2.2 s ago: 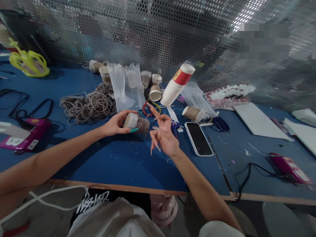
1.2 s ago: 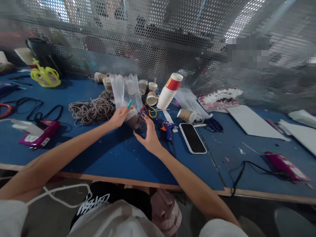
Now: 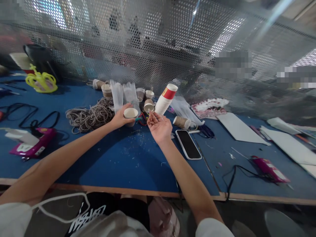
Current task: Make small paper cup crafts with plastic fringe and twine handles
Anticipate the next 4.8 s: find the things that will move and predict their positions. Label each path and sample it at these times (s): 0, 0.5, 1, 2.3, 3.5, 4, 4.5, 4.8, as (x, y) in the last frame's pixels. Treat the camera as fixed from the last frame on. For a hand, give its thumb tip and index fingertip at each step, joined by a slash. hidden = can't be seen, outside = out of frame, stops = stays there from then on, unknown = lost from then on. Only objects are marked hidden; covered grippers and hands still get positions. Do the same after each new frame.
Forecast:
blue hot glue gun: (164, 134) (164, 134) (164, 134) (166, 126) (166, 133) stops
left hand: (135, 120)/(131, 102) (136, 109)/(135, 103) (132, 106)/(129, 114) (135, 121)/(135, 124) (140, 96)/(139, 96) (129, 83)/(129, 84) (136, 97)/(134, 102) (135, 96)/(135, 97)
right hand: (161, 114)/(154, 113) (158, 114)/(149, 114) (129, 134)/(131, 117) (164, 129)/(169, 135) (131, 124)/(142, 109) (134, 115)/(141, 104) (145, 89)/(131, 104) (140, 95)/(140, 108)

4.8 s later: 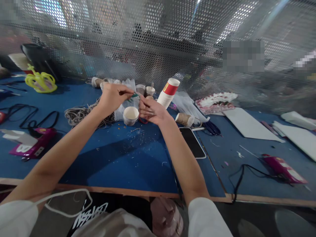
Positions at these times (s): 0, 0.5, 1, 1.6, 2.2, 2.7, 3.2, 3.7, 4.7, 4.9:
bundle of translucent plastic strips: (124, 97) (124, 97) (124, 97) (124, 97) (103, 57) (94, 81) (92, 97) stops
left hand: (133, 93)/(133, 94) (120, 83)/(117, 91) unknown
right hand: (138, 91)/(139, 105) (150, 92)/(154, 98) (159, 89)/(161, 102) (154, 90)/(158, 100) (149, 96)/(149, 99) (147, 94)/(147, 96) (142, 97)/(142, 100) (166, 89)/(160, 94) (166, 87)/(166, 93) (162, 89)/(163, 95)

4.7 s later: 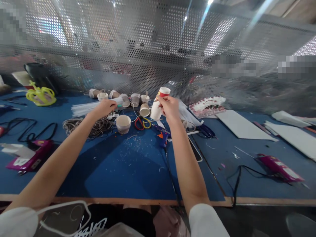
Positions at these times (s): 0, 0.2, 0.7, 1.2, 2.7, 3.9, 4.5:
left hand: (115, 106)/(118, 108) (114, 107)/(121, 106) (113, 86)/(121, 96) (129, 98)/(141, 97) (141, 109)/(146, 99) (117, 100)/(119, 99) (125, 108)/(127, 107)
right hand: (157, 95)/(158, 101) (154, 97)/(155, 103) (131, 103)/(134, 107) unknown

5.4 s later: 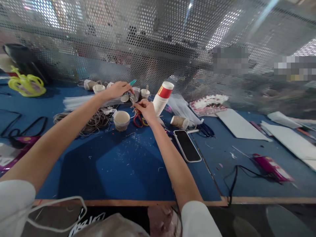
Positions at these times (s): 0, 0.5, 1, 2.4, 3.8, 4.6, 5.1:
twine-wrapped small paper cup: (121, 120) (121, 120) (121, 120) (128, 117) (128, 117) (124, 120) (124, 120)
bundle of translucent plastic strips: (87, 102) (87, 102) (93, 100) (91, 102) (80, 109) stops
left hand: (131, 85)/(132, 94) (125, 106)/(128, 102) (128, 104)/(127, 103) (124, 105)/(119, 104) unknown
right hand: (132, 102)/(134, 106) (145, 99)/(144, 104) (144, 95)/(145, 105) (122, 122)/(128, 111) (123, 124)/(131, 109) (124, 114)/(125, 100) (134, 113)/(135, 122)

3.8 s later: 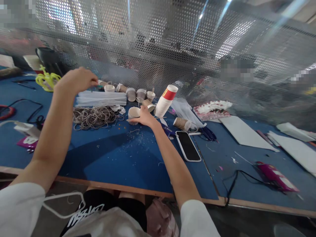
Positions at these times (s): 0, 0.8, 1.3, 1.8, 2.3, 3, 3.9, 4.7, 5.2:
length of twine: hidden hidden hidden hidden hidden (122, 120) (127, 126) (129, 127) (131, 127)
thin translucent stick: hidden hidden hidden hidden (145, 98) (134, 100) (154, 105) (157, 102) (162, 83)
right hand: (129, 121)/(137, 108) (132, 110)/(133, 98) (140, 110)/(141, 118) (155, 111)/(154, 115) (140, 100)/(135, 108) (122, 107)/(123, 103) (139, 110)/(139, 105) (148, 91)/(147, 101) (154, 91)/(154, 103)

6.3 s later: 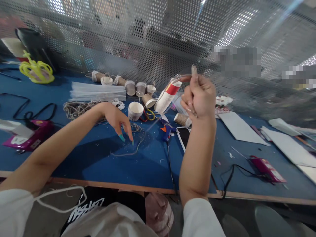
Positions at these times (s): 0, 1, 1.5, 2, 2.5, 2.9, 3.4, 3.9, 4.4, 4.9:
tangled pile of twine: (85, 110) (85, 110) (85, 110) (94, 113) (91, 112) stops
thin translucent stick: (165, 112) (162, 112) (164, 96) (162, 102) (162, 91) (161, 91) (151, 101) (152, 86) (164, 115) (149, 116)
left hand: (122, 137)/(131, 141) (124, 136)/(138, 130) (122, 112)/(125, 106) (105, 109)/(106, 104) (138, 109)/(142, 105) (123, 87)/(125, 81) (119, 103)/(128, 90) (126, 92)/(128, 86) (134, 90)/(132, 90) (133, 120)/(131, 119)
right hand: (189, 68)/(175, 82) (159, 88)/(159, 100) (154, 91)/(154, 103) (153, 93)/(153, 104) (152, 85)/(148, 94) (152, 88)/(151, 96) (143, 95)/(143, 103) (147, 90)/(148, 96) (168, 108)/(163, 110) (155, 124)/(150, 116)

